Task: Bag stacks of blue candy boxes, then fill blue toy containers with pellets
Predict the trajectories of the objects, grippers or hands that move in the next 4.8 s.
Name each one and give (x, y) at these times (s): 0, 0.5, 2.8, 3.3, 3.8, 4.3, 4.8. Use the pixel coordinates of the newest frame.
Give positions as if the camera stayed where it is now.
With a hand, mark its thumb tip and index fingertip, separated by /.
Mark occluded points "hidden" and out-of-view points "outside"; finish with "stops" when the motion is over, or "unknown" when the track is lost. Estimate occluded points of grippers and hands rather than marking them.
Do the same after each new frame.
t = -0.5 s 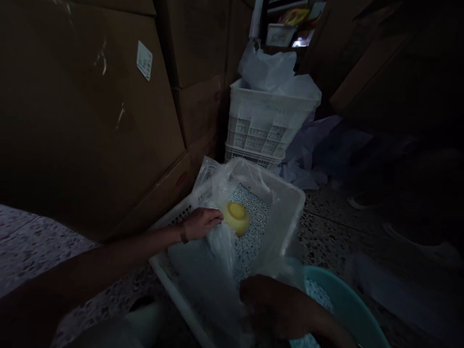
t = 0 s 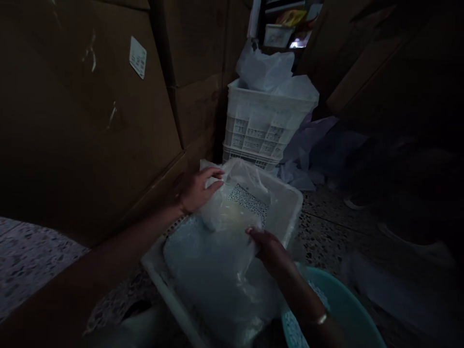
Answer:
clear plastic liner bag: (218, 249) (217, 245) (207, 241) (212, 243) (216, 245) (215, 244) (218, 237)
yellow bowl: (232, 215) (232, 215) (232, 215) (232, 215) (230, 217) (230, 210) (236, 196)
left hand: (224, 187)/(225, 179) (212, 187)/(217, 186) (152, 248)/(159, 233) unknown
right hand: (249, 230)/(247, 234) (255, 244)/(256, 258) (271, 303)/(267, 293) (259, 241)/(253, 234) (240, 228)/(232, 210) (233, 224)/(228, 204) (233, 204)/(229, 185)

